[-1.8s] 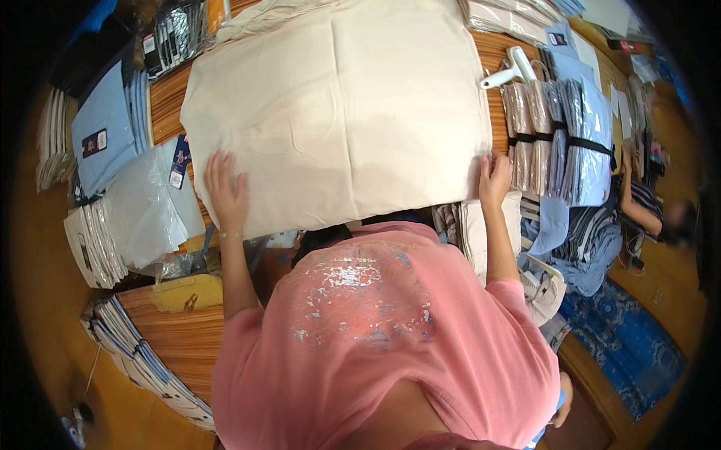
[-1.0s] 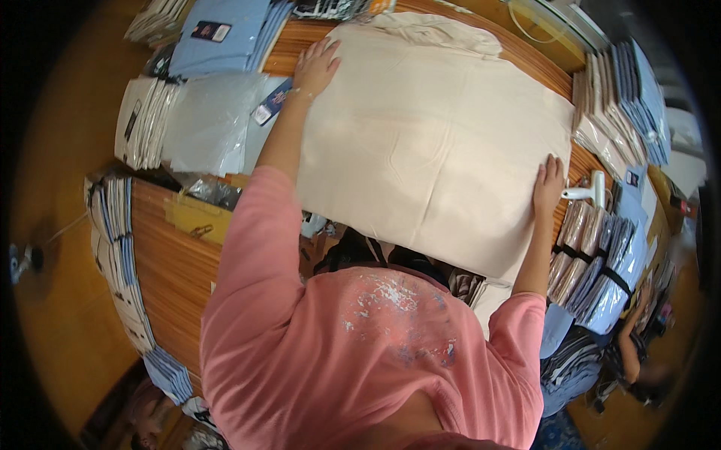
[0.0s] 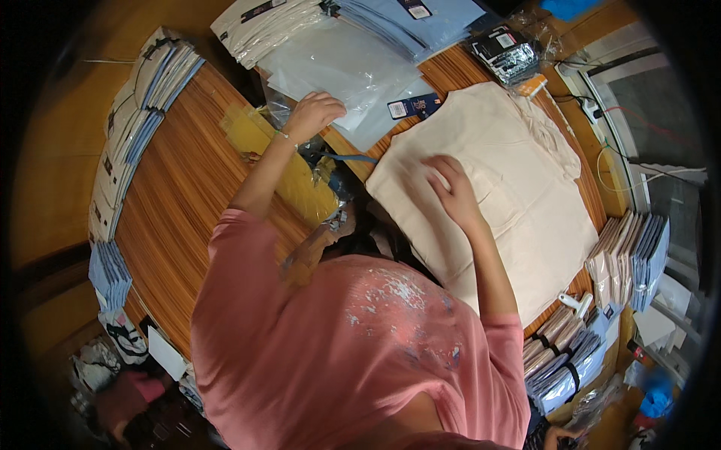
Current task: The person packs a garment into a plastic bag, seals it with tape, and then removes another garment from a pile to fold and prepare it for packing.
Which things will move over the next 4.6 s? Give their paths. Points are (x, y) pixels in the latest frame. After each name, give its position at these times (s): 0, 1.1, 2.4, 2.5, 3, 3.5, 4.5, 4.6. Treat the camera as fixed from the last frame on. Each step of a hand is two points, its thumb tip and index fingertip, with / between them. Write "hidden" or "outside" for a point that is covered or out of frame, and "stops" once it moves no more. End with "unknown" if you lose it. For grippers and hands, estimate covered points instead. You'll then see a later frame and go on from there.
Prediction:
cream buttoned shirt with hang tag: (490, 197) (490, 197) (490, 197) (490, 197) (490, 197) (490, 197) (487, 220) (488, 220)
translucent paper insert sheet: (338, 90) (327, 81) (470, 166) (465, 166) (460, 164) (462, 166) (525, 194) (525, 194)
left hand: (336, 118)/(344, 109) (336, 104)/(333, 91) (417, 176)/(430, 153) (423, 190)/(442, 166) (424, 188)/(438, 166) (422, 188)/(437, 166) (375, 203)/(386, 209) (374, 204)/(384, 210)
right hand: (433, 178)/(430, 163) (356, 108)/(354, 95) (492, 191)/(499, 187) (490, 196)/(497, 192) (487, 201)/(512, 187) (485, 202)/(495, 191) (477, 345)/(475, 345) (474, 345)/(472, 346)

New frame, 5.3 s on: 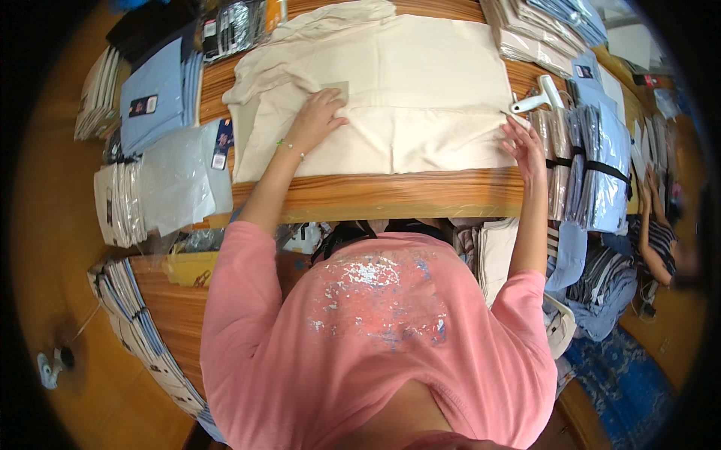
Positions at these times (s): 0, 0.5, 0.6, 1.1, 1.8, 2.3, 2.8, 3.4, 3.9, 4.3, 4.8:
cream buttoned shirt with hang tag: (372, 101) (405, 89) (404, 90) (394, 105) (330, 117) (310, 133) (269, 143) (359, 127) (376, 121) (389, 118) (344, 150)
left hand: (341, 113)/(341, 102) (341, 108)/(342, 100) (337, 117)/(339, 109) (331, 127)/(332, 120) (274, 138)/(265, 129) (274, 147)/(260, 138) (254, 151)/(289, 149) (238, 195)/(250, 188) (274, 61)/(257, 52) (233, 75)/(239, 69) (257, 191)/(253, 184)
right hand: (520, 127)/(517, 119) (482, 132)/(501, 116) (483, 140)/(502, 126) (505, 155)/(511, 158) (393, 90)/(396, 71) (284, 49)/(286, 39) (361, 48)/(351, 33) (451, 181)/(446, 170) (495, 64)/(491, 58) (539, 100)/(538, 93) (471, 141)/(456, 129)

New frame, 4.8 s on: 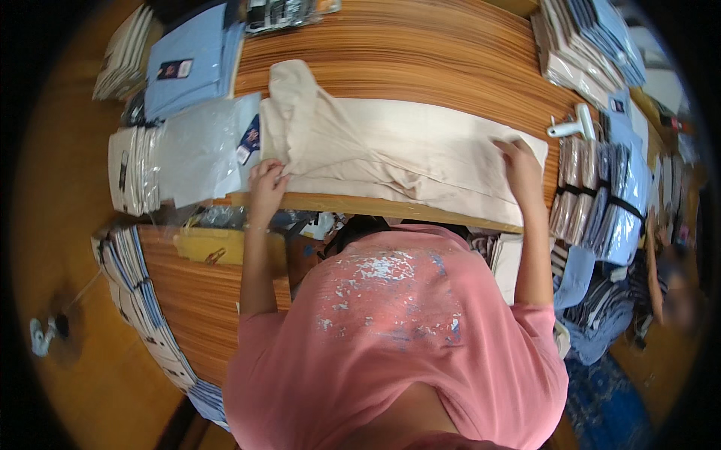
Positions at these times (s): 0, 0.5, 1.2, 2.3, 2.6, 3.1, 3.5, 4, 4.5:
cream buttoned shirt with hang tag: (400, 152) (353, 153) (388, 155) (398, 153) (410, 156) (417, 156) (417, 162) (392, 155) (389, 164)
left hand: (285, 177)/(282, 169) (267, 143)/(263, 127) (307, 126)/(300, 123) (387, 179)/(383, 169) (386, 189)/(383, 182) (456, 168)/(460, 143) (460, 166)/(462, 148) (467, 201)/(464, 159) (455, 217)/(456, 195)
right hand: (508, 155)/(495, 142) (329, 81)/(315, 74) (485, 159)/(483, 149) (472, 147)/(476, 134) (489, 160)/(491, 144) (521, 176)/(530, 166) (515, 180)/(517, 150) (498, 147)/(490, 131) (501, 148)/(489, 144)

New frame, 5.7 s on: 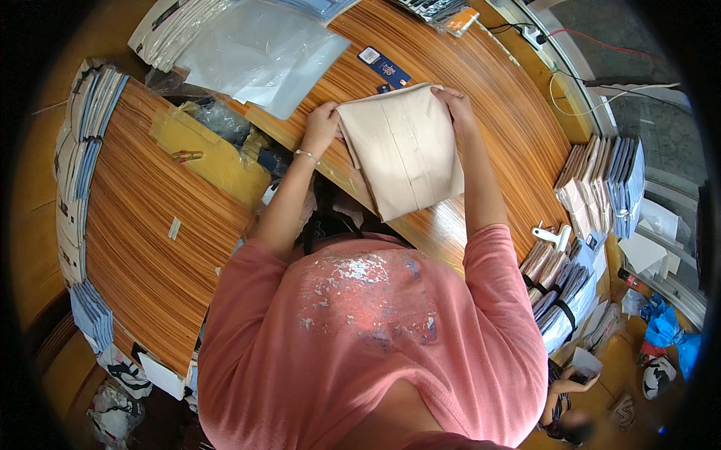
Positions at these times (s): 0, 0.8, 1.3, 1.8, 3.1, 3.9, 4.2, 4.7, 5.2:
cream buttoned shirt with hang tag: (401, 150) (395, 146) (486, 164) (427, 184) (430, 181) (430, 181) (430, 182) (436, 185) (433, 187)
small dark thread snips: (540, 224) (540, 224) (540, 224) (540, 224) (540, 224) (540, 224) (540, 224) (540, 224) (535, 201)
left hand: (338, 110)/(344, 111) (347, 111)/(332, 105) (408, 146)/(424, 140) (364, 181)/(361, 179) (421, 201)/(422, 198) (431, 200)/(428, 195) (429, 196)/(424, 193) (421, 201)/(419, 198) (420, 207)/(418, 205)
right hand: (433, 92)/(430, 91) (421, 90)/(427, 82) (527, 218)/(529, 212) (437, 243)/(441, 240) (427, 209)/(432, 210) (432, 207)/(434, 207) (432, 207)/(432, 206) (537, 217)/(541, 213) (535, 205)/(541, 201)

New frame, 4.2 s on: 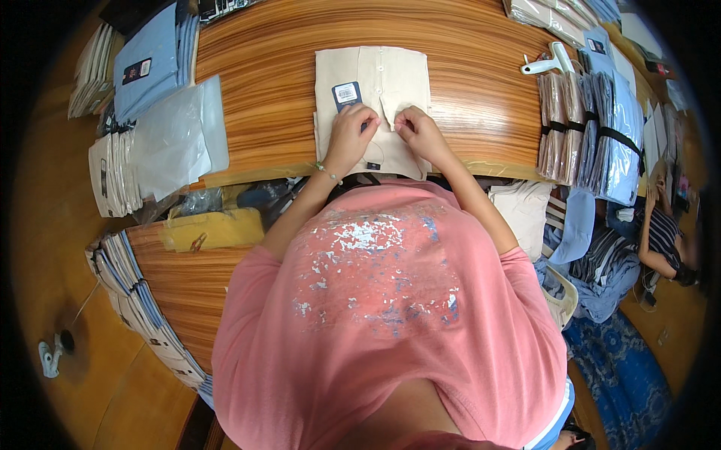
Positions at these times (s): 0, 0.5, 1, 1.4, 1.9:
small dark thread snips: (525, 58) (525, 58) (506, 41) (395, 109) (385, 123)
left hand: (380, 121)/(375, 121) (376, 131)/(373, 130) (381, 136)/(377, 136) (378, 134)/(374, 133) (377, 132)/(374, 131)
right hand: (397, 126)/(398, 125) (515, 55)/(516, 49) (510, 45)/(512, 38) (410, 116)/(404, 100) (399, 126)/(395, 111)

